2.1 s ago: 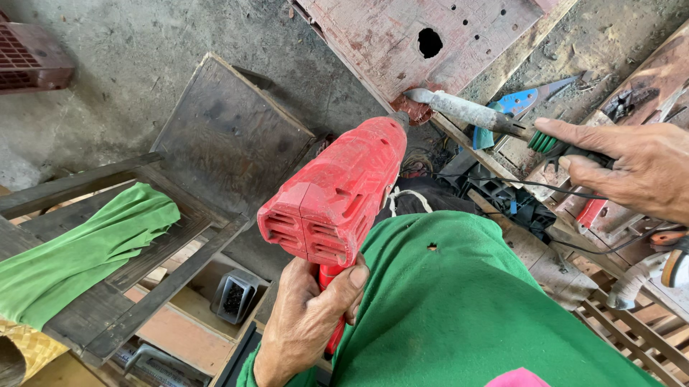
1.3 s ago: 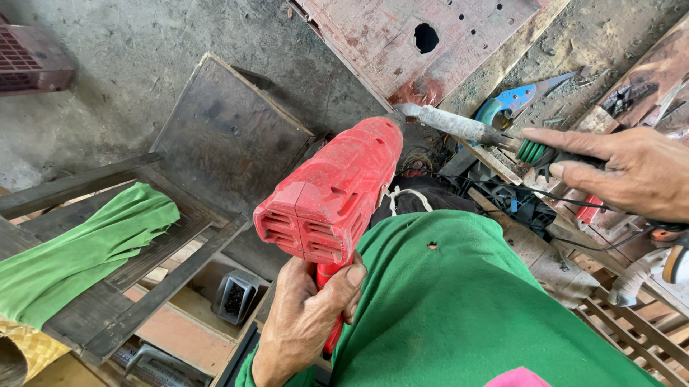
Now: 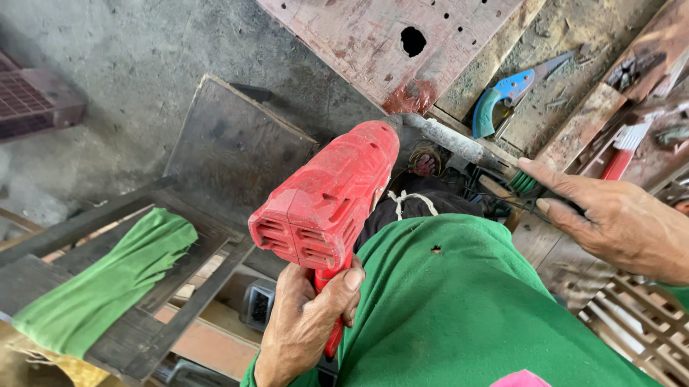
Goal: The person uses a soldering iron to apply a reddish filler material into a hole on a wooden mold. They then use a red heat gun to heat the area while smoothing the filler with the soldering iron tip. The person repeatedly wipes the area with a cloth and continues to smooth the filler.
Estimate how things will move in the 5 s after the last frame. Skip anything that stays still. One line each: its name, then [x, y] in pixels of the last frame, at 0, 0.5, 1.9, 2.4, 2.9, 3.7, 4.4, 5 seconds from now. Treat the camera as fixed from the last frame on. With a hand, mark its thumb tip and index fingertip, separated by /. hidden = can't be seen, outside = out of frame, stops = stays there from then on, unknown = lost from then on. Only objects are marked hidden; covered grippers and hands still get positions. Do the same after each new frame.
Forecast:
red heat gun: [327, 198] [316, 174] [331, 154] [330, 155] [330, 155] [320, 158] [311, 166] [315, 170]
green-handled soldering iron: [497, 163] [485, 196] [453, 221] [461, 217] [469, 209] [471, 211] [473, 194] [485, 179]
left hand: [356, 272]/[354, 276] [325, 254]/[324, 261] [324, 237]/[320, 238] [325, 237]/[322, 237] [323, 238]/[322, 239] [320, 242]/[319, 239] [314, 250]/[313, 251] [316, 256]/[317, 252]
right hand: [539, 209]/[520, 161] [509, 247]/[510, 196] [449, 275]/[474, 230] [453, 270]/[479, 226] [465, 260]/[489, 215] [472, 262]/[491, 215] [484, 241]/[493, 197] [494, 229]/[507, 175]

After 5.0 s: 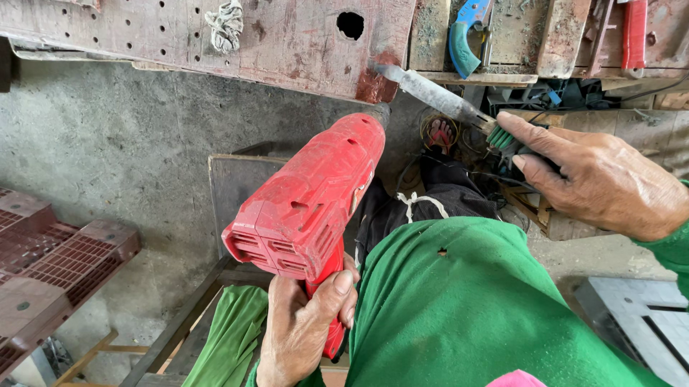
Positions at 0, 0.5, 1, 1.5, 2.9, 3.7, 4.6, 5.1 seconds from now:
red heat gun: [310, 198] [311, 195] [311, 195] [308, 197] [298, 206] [296, 206] [291, 198] [289, 195]
green-handled soldering iron: [480, 121] [484, 121] [482, 125] [488, 113] [474, 142] [456, 161] [446, 162] [448, 161]
left hand: [345, 274]/[348, 268] [344, 272]/[345, 265] [345, 270]/[347, 265] [344, 272]/[345, 266] [335, 278]/[336, 269] [329, 281]/[331, 271] [317, 274]/[324, 268] [315, 271]/[321, 265]
right hand: [514, 165]/[501, 107] [524, 163]/[509, 115] [518, 168]/[512, 119] [525, 159]/[513, 107] [511, 187]/[498, 134] [479, 200]/[480, 156] [466, 200]/[466, 157] [467, 203]/[470, 160]

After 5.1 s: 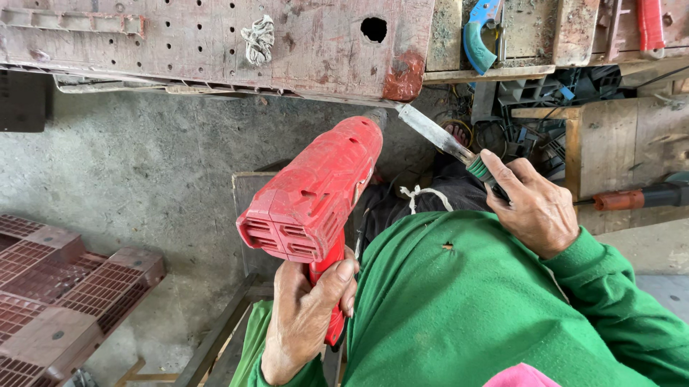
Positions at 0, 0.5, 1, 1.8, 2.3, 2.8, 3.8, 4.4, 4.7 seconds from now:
red heat gun: [314, 191] [319, 187] [325, 179] [326, 174] [325, 175] [324, 175] [326, 171] [337, 166] [339, 167]
green-handled soldering iron: [464, 154] [463, 160] [468, 162] [473, 168] [474, 168] [477, 165] [489, 152] [522, 127] [502, 141]
left hand: [345, 263]/[349, 259] [347, 259]/[351, 258] [348, 254]/[353, 256] [346, 250]/[347, 253] [345, 252]/[348, 254] [343, 250]/[347, 251] [346, 247]/[349, 246] [370, 237]/[372, 236] [380, 232]/[381, 235]
right hand: [488, 194]/[486, 150] [483, 197]/[486, 156] [484, 202]/[491, 159] [487, 207]/[498, 165] [487, 205]/[496, 164] [494, 204]/[498, 164] [514, 189]/[512, 149] [551, 172]/[551, 120] [533, 182]/[529, 133]

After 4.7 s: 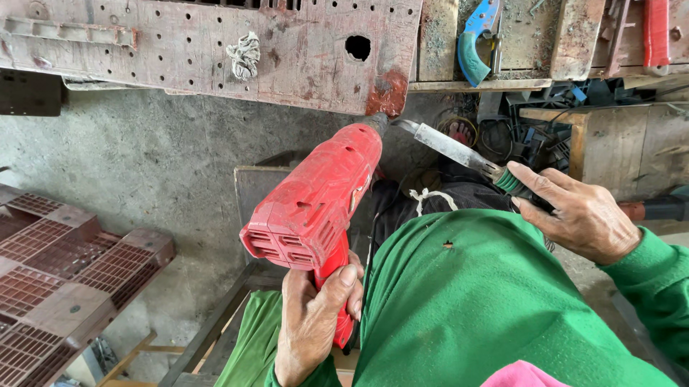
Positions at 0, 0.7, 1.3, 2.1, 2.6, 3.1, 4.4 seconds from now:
red heat gun: [315, 199] [311, 203] [308, 212] [310, 214] [309, 217] [312, 218] [308, 226]
green-handled soldering iron: [488, 168] [484, 154] [479, 118] [488, 85] [486, 98] [484, 87] [486, 89]
left hand: [349, 267]/[354, 265] [348, 272]/[353, 268] [346, 280]/[352, 275] [350, 285]/[354, 280] [351, 286]/[354, 281] [353, 287]/[357, 283] [349, 293]/[353, 285]
right hand: [515, 210]/[515, 162] [520, 197]/[513, 149] [532, 143]/[511, 107] [549, 104]/[531, 72] [543, 121]/[520, 88] [535, 108]/[514, 72] [542, 105]/[520, 73]

